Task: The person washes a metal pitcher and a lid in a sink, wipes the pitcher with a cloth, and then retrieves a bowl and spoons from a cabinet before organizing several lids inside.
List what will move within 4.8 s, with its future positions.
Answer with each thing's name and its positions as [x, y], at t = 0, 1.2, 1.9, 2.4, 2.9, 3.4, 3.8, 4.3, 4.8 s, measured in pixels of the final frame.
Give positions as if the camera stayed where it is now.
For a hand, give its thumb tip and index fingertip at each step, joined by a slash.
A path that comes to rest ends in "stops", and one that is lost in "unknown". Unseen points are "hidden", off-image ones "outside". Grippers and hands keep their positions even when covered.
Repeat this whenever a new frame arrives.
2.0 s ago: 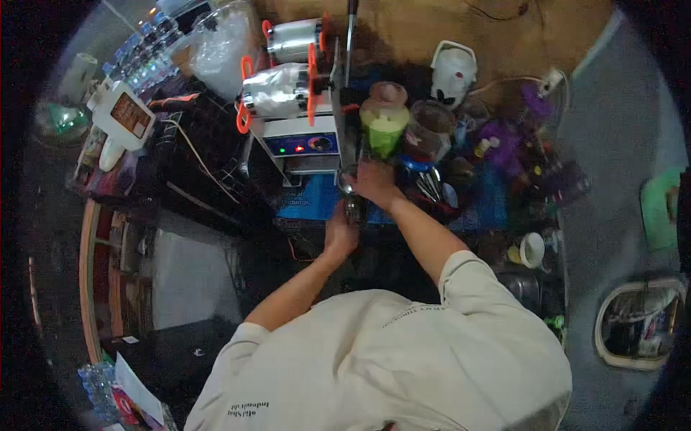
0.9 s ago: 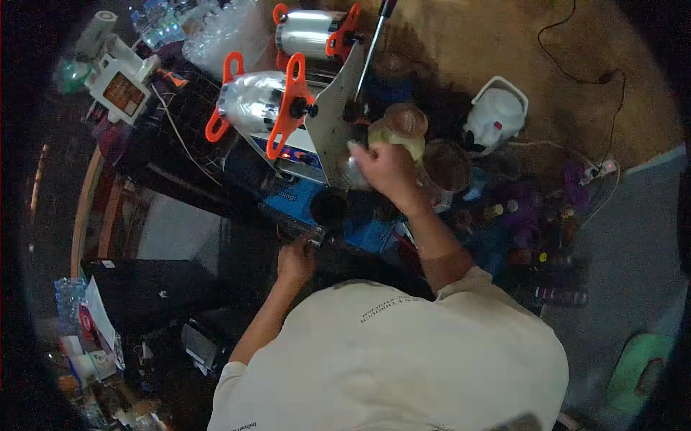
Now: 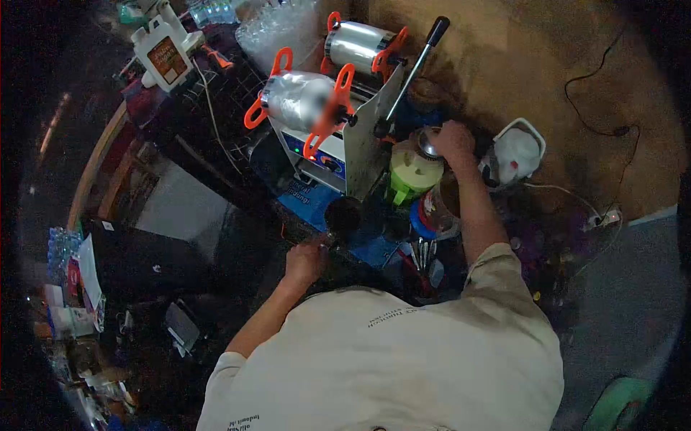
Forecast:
dark mesh strainer: [343, 214] [343, 214] [341, 203] [228, 256] [186, 329] [178, 323] [178, 320] [174, 319] [171, 324]
left hand: [322, 250]/[323, 235] [317, 246]/[322, 239] [285, 263]/[290, 237] [202, 328]/[190, 317] [183, 366]/[178, 361] [179, 347]/[178, 344] [176, 344]/[177, 340] [171, 345]/[173, 341] [174, 351]/[173, 347]
right hand: [427, 130]/[447, 134] [434, 130]/[453, 137] [366, 221]/[361, 177] [240, 287]/[226, 265] [180, 344]/[174, 328] [169, 340]/[168, 329] [173, 332]/[171, 320] [169, 331]/[169, 322] [167, 335]/[168, 330]

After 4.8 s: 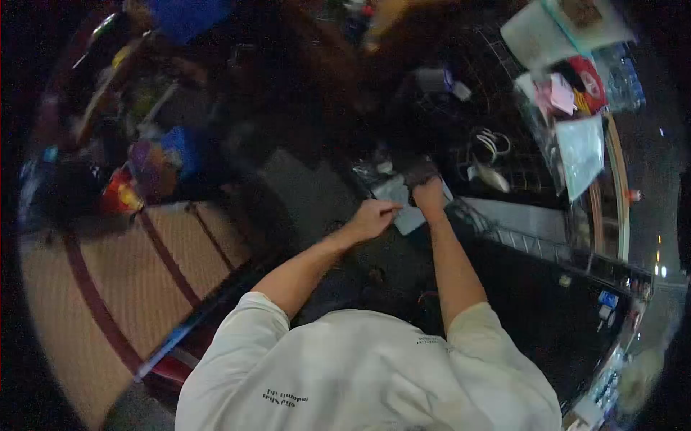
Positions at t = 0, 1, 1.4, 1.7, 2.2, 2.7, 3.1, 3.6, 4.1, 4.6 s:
dark mesh strainer: [420, 177] [264, 417] [260, 402] [263, 404] [255, 416] [255, 411] [256, 413] [252, 411] [252, 405] [254, 414]
left hand: [395, 213]/[400, 206] outside outside outside [267, 422]/[267, 420] [271, 429]/[271, 424] outside/[272, 428] outside [270, 423]/[267, 421] outside
right hand: [416, 183]/[420, 181] outside [272, 418]/[261, 415] [270, 417]/[264, 412] outside [262, 414]/[257, 410] [263, 415]/[257, 409] [265, 410]/[257, 406] stops

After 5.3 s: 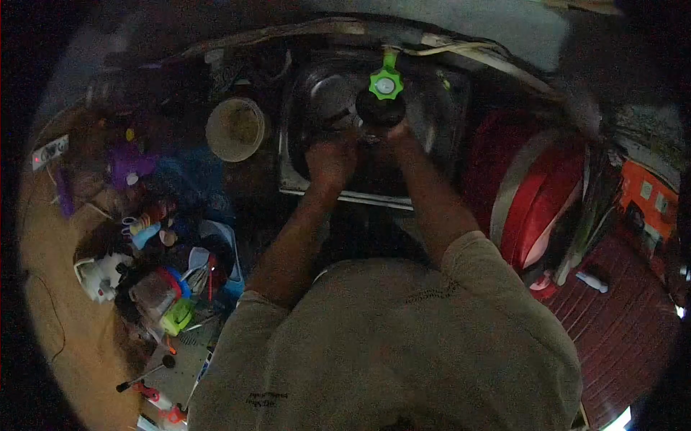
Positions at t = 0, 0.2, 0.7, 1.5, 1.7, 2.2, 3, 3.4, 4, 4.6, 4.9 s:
dark mesh strainer: [380, 109] [382, 112] [373, 105] [383, 120] [388, 116] [388, 111] [395, 130] [434, 124] [457, 121] [353, 77] [407, 33]
left hand: [354, 139]/[347, 142] [352, 146]/[348, 148] [343, 142]/[345, 129] [354, 146]/[355, 136] [372, 156]/[377, 139] [361, 138]/[351, 114] [377, 119]/[385, 116] [407, 114]/[392, 97] [421, 157]/[405, 116] [263, 145]/[260, 130] [366, 162]/[357, 131]
right hand: [368, 114]/[369, 100] [371, 117]/[372, 103] [370, 124]/[377, 111] [375, 118]/[377, 105] [396, 118]/[394, 106] [377, 104]/[376, 96] [385, 120]/[387, 112] [449, 93]/[427, 94] [473, 75]/[450, 79] [336, 66]/[375, 68] [362, 1]/[331, 14]

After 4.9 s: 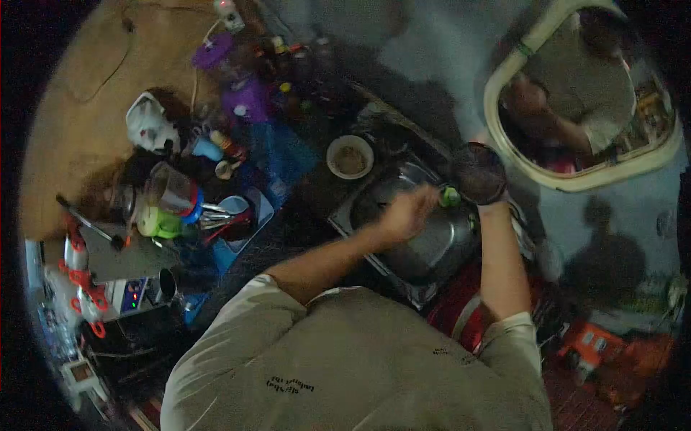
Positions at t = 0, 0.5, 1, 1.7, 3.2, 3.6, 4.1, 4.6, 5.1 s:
dark mesh strainer: [478, 172] [486, 182] [492, 190] [437, 229] [96, 185] [165, 138] [246, 145] [275, 177] [287, 148]
left hand: [428, 214]/[434, 199] [521, 181]/[505, 176] [438, 225]/[420, 233] [353, 204]/[340, 195] [91, 264]/[102, 278] [153, 202]/[165, 223] [223, 189]/[224, 205] [229, 243]/[230, 246] [182, 286]/[177, 286]
right hand: [474, 152]/[459, 148] [494, 187]/[483, 177] [506, 182]/[501, 169] [450, 200]/[467, 208] [131, 169]/[133, 168] [195, 106]/[171, 110] [257, 120]/[244, 124] [281, 164]/[270, 164] [287, 145]/[285, 141]

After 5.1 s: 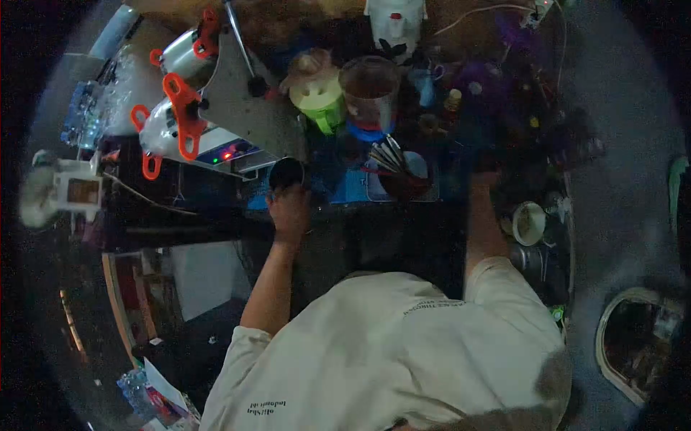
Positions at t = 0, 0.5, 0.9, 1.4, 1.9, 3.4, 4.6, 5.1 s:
tall metal pitcher: [287, 178] [279, 185] [265, 199] [326, 233] [492, 345] [507, 351] [533, 340] [534, 341]
yellowish sponge: [525, 225] [525, 225] [525, 225] [525, 225] [525, 225] [552, 243] [534, 334] [547, 336]
left hand: [305, 194]/[297, 188] [291, 208]/[287, 202] [267, 226]/[265, 224] [308, 260]/[311, 255] [490, 316]/[489, 310] [552, 253]/[549, 250] [544, 338]/[534, 333] [510, 343]/[506, 341]
right hand: [489, 158]/[488, 151] [492, 160]/[490, 160] [489, 163]/[485, 166] [445, 240]/[438, 231] [489, 379]/[485, 359] [498, 379]/[498, 384] [531, 366]/[517, 366] [531, 362]/[532, 362]

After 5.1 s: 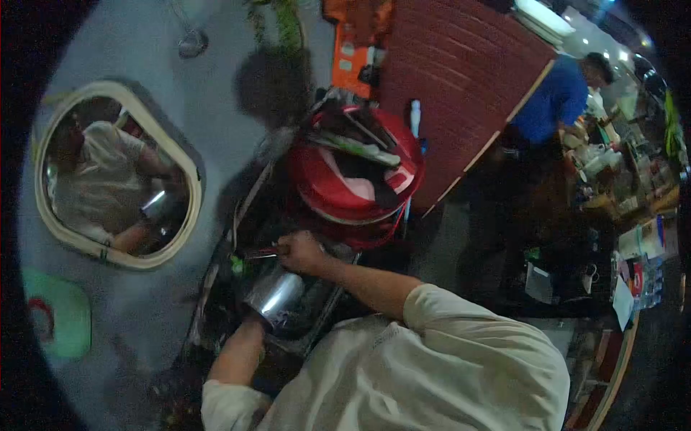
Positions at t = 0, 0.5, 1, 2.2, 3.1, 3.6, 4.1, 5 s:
tall metal pitcher: [274, 295] [280, 289] [273, 260] [265, 246] [284, 271] [309, 264] [300, 264] [300, 256]
yellowish sponge: [258, 290] [243, 279] [229, 268] [230, 260] [235, 271] [289, 276] [286, 267] hidden
left hand: [301, 296]/[305, 294] [303, 286]/[309, 279] [229, 273]/[232, 266] [236, 254]/[226, 255] [236, 268]/[241, 269] [293, 273]/[289, 273] [298, 271]/[296, 267] [281, 291]/[278, 289]
right hand: [284, 259]/[282, 251] [292, 254]/[292, 249] [293, 230]/[302, 233] [291, 243]/[293, 245] [287, 275]/[285, 281] [298, 289]/[299, 285] [294, 291]/[296, 284] [298, 286]/[300, 281]

